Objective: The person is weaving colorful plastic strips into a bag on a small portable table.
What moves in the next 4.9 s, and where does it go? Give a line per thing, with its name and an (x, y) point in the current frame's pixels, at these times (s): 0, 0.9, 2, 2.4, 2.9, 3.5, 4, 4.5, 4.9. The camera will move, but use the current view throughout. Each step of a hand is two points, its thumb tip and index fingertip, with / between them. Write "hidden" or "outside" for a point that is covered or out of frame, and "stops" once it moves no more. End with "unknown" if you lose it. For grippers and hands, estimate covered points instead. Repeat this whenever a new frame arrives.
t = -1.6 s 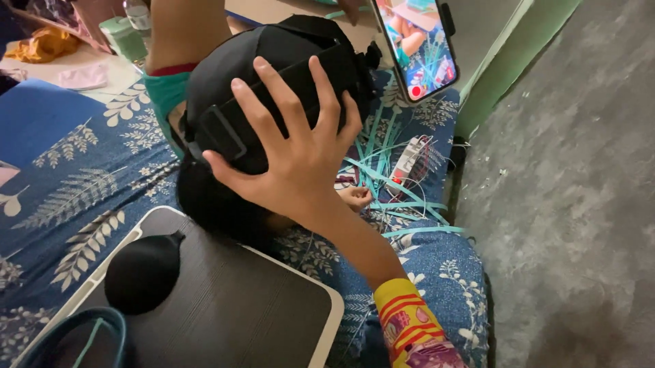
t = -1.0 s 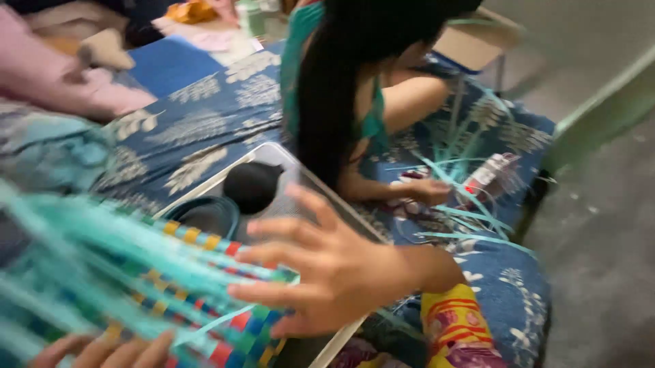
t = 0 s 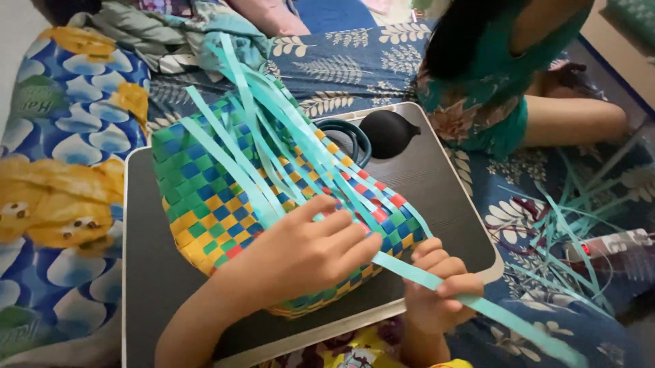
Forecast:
teal plastic strip: (435, 283) (390, 346) (364, 341) (359, 345) (355, 337) (349, 341) (344, 343) (336, 344) (326, 335)
left hand: (372, 241)/(361, 243) (274, 279)/(314, 223) (264, 271)/(244, 273) (267, 275)/(243, 273) (267, 277)/(237, 275) (265, 276)/(240, 276) (275, 285)/(245, 274) (281, 288)/(243, 272) (297, 267)/(243, 259)
right hand: (434, 306)/(433, 290) (347, 327)/(345, 318) (324, 304)/(317, 302) (322, 310)/(315, 304) (304, 297)/(301, 295) (308, 309)/(306, 298) (315, 326)/(317, 319) (316, 339)/(319, 330) (305, 323)/(311, 306)

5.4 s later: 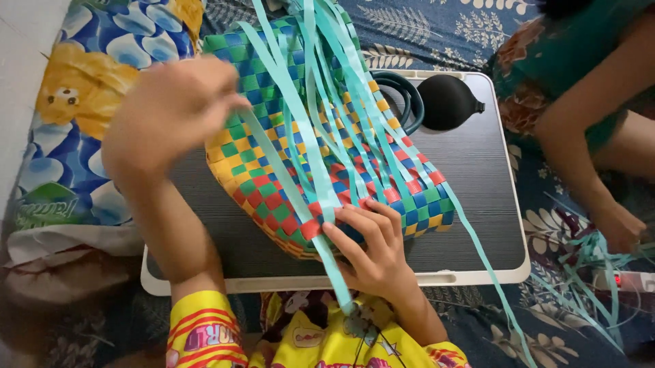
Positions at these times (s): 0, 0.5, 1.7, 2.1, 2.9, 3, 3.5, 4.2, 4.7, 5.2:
multicolored woven plastic bag: (317, 141) (314, 141) (315, 137) (314, 136) (312, 137) (313, 137) (320, 142) (334, 139) (323, 144) (309, 140)
teal plastic strip: (292, 192) (288, 132) (256, 132) (281, 128) (259, 135) (255, 135) (276, 134) stops
left hand: (251, 106)/(223, 114) (267, 38)/(236, 44) (326, 235)/(321, 230) (326, 228)/(322, 231) (329, 233)/(318, 242) (328, 230)/(319, 241) (297, 251)/(287, 201) (271, 150)/(263, 99) (262, 166)/(252, 116) (258, 188)/(256, 129)
right hand: (320, 250)/(325, 226) (314, 250)/(326, 228) (322, 254)/(327, 234) (322, 256)/(327, 234) (325, 257)/(329, 237) (324, 257)/(328, 236) (533, 260)/(530, 233) (530, 246)/(557, 247) (540, 249)/(550, 244) (522, 206)/(517, 209)

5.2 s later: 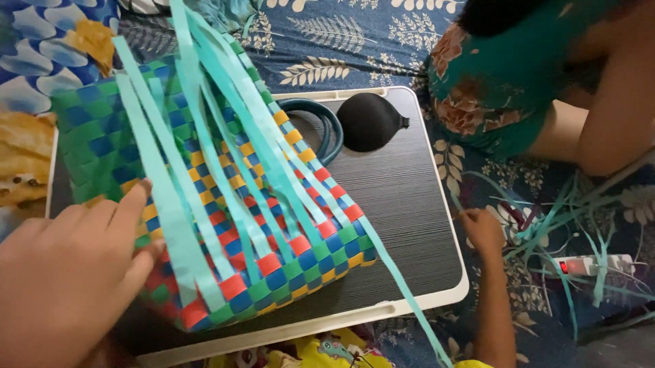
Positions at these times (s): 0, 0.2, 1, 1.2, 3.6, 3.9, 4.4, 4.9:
teal plastic strip: (473, 184) (464, 194) (370, 335) outside outside outside outside (267, 350)
left hand: (150, 256)/(139, 190) (140, 271)/(130, 200) outside/(245, 358) outside outside outside outside/(233, 347) (246, 364)/(202, 340)
right hand: (465, 212)/(462, 215) (472, 209)/(474, 213) outside outside unknown

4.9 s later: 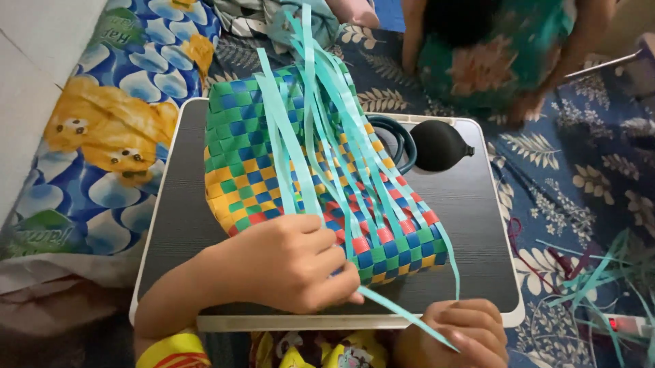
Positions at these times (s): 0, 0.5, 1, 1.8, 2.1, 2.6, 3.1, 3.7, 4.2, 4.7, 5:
teal plastic strip: (374, 296) (370, 319) (363, 325) (406, 342) (379, 346) (394, 346) (396, 348) (393, 350) (416, 346) (412, 348) (409, 353)
left hand: (367, 296)/(328, 274) (353, 284)/(328, 291) (352, 270)/(323, 281) (291, 319)/(310, 308) (281, 287)/(282, 282) (284, 266)/(267, 251) (258, 233)/(266, 200) (280, 261)/(281, 238) (284, 261)/(278, 237) (285, 257)/(276, 235) (287, 256)/(277, 235)
right hand: (463, 344)/(446, 330) (391, 325)/(392, 314) (344, 311)/(342, 302) (370, 324)/(365, 314) (335, 315)/(335, 304) (351, 316)/(351, 302) (363, 322)/(361, 307) (362, 324)/(362, 312) (373, 292)/(371, 290) (351, 290)/(353, 284) (353, 289)/(355, 285)

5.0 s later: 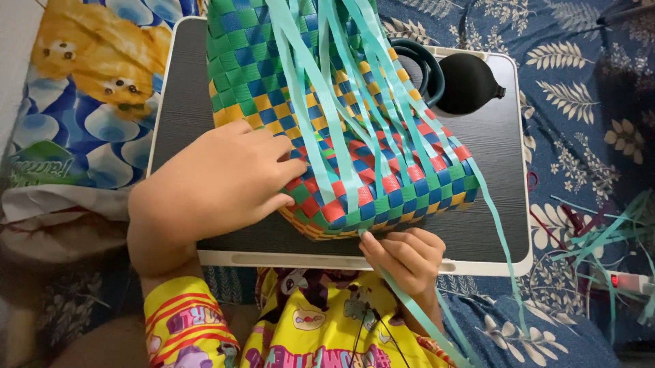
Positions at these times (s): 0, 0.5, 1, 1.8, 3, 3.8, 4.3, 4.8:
teal plastic strip: (414, 307) (413, 302) (404, 305) (414, 304) (406, 288) (427, 276) (406, 256) (380, 231)
left hand: (291, 204)/(280, 181) (301, 222)/(309, 169) (299, 221)/(309, 175) (312, 211)/(300, 180) (312, 212)/(293, 185) (312, 215)/(305, 180) (315, 216)/(308, 186) (316, 219)/(302, 185)
right hand: (360, 241)/(362, 237) (375, 227)/(377, 223) (372, 218)/(375, 217) (374, 234)/(374, 234) (373, 238)/(374, 232) (376, 212)/(374, 199) unknown

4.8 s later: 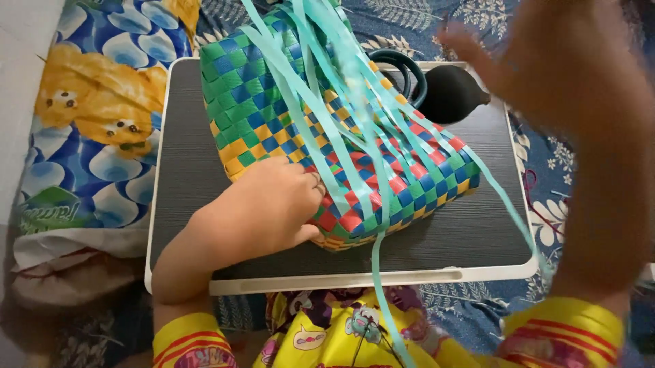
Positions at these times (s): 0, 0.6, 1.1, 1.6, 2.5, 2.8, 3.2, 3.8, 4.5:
teal plastic strip: (379, 245) (383, 231) (388, 192) (377, 183) (393, 153) (376, 150) (369, 156) (361, 153) (354, 149)
right hand: (438, 68)/outside (385, 204)/(366, 158) (376, 157)/(388, 100) (377, 162)/(375, 128) (382, 186)/(371, 169) (388, 204)/(364, 163) (387, 217)/(376, 196) (369, 182)/(377, 183) (371, 196)/(358, 162)

